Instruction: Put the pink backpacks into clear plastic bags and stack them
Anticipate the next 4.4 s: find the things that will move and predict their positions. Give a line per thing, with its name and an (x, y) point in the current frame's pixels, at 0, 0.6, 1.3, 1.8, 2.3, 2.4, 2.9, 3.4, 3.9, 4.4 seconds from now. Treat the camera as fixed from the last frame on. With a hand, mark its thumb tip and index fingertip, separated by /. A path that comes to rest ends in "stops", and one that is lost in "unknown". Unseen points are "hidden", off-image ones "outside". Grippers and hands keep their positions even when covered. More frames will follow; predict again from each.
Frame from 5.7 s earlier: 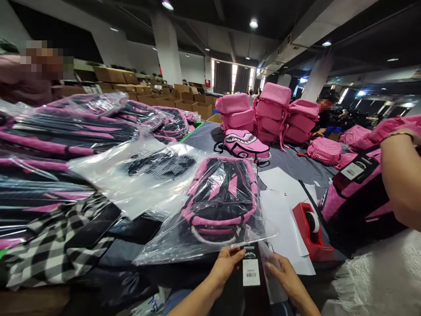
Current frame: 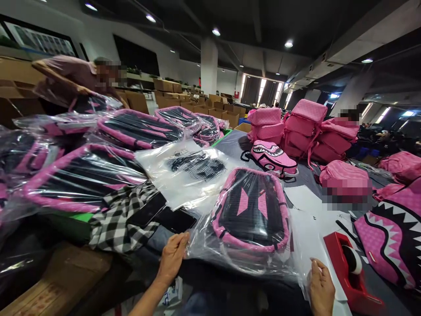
strip of clear tape: hidden hidden hidden (369, 289) (325, 268) (315, 263) (267, 233) hidden hidden hidden
left hand: (189, 235)/(189, 246) (248, 258)/(240, 256) (248, 241)/(240, 250) (245, 240)/(239, 249) (244, 240)/(238, 249) (244, 240)/(238, 248) (244, 240)/(237, 248) (227, 239)/(225, 240) (227, 235)/(224, 238) (228, 237)/(216, 237)
right hand: (314, 261)/(311, 264) (318, 262)/(315, 263) (362, 273)/(362, 280) (377, 292)/(379, 302) unknown

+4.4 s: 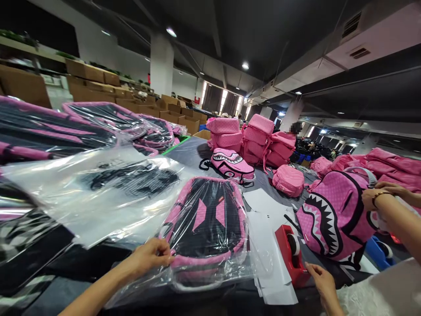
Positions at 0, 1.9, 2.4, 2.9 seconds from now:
strip of clear tape: hidden (309, 270) (302, 279) (188, 261)
right hand: (306, 260)/(305, 266) (312, 276)/(317, 287) (299, 286)/(307, 300) (205, 297)/(215, 284)

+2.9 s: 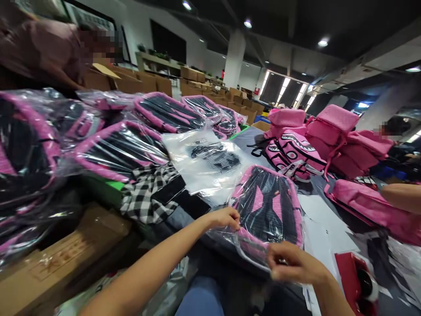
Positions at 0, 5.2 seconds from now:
left hand: (239, 229)/(234, 227) (250, 174)/(245, 181)
right hand: (274, 283)/(279, 275) (244, 177)/(239, 169)

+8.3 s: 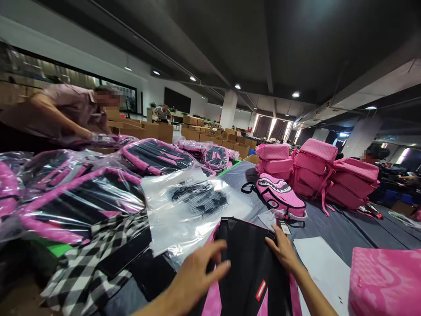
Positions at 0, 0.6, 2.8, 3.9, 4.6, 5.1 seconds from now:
pink and black backpack: (249, 272) (240, 278) (242, 270) (245, 292) (244, 299) (243, 300)
left hand: (224, 262)/(228, 245) (240, 235)/(241, 222) (234, 232)/(235, 226) (263, 264)/(255, 242) (260, 250)/(254, 236) outside
right hand: (267, 235)/(267, 225) (263, 243)/(262, 228) (257, 242)/(262, 236) (274, 239)/(269, 227) (265, 267)/(261, 254) (249, 275)/(249, 258)

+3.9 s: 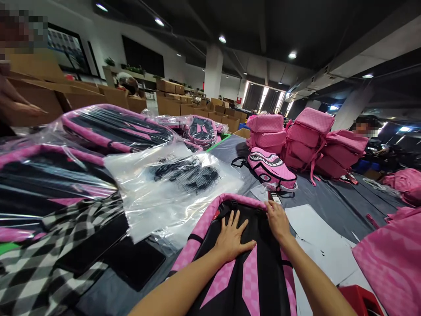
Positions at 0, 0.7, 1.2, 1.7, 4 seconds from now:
pink and black backpack: (238, 263) (237, 271) (236, 273) (240, 276) (239, 227)
clear plastic bag: (174, 184) (174, 184) (174, 184) (174, 184) (183, 178)
left hand: (256, 238)/(248, 217) (253, 225)/(246, 211) outside (240, 270)/(248, 244) unknown
right hand: (267, 213)/(262, 202) (258, 240)/(254, 229) (242, 248)/(241, 233) outside (244, 146)/(244, 152)

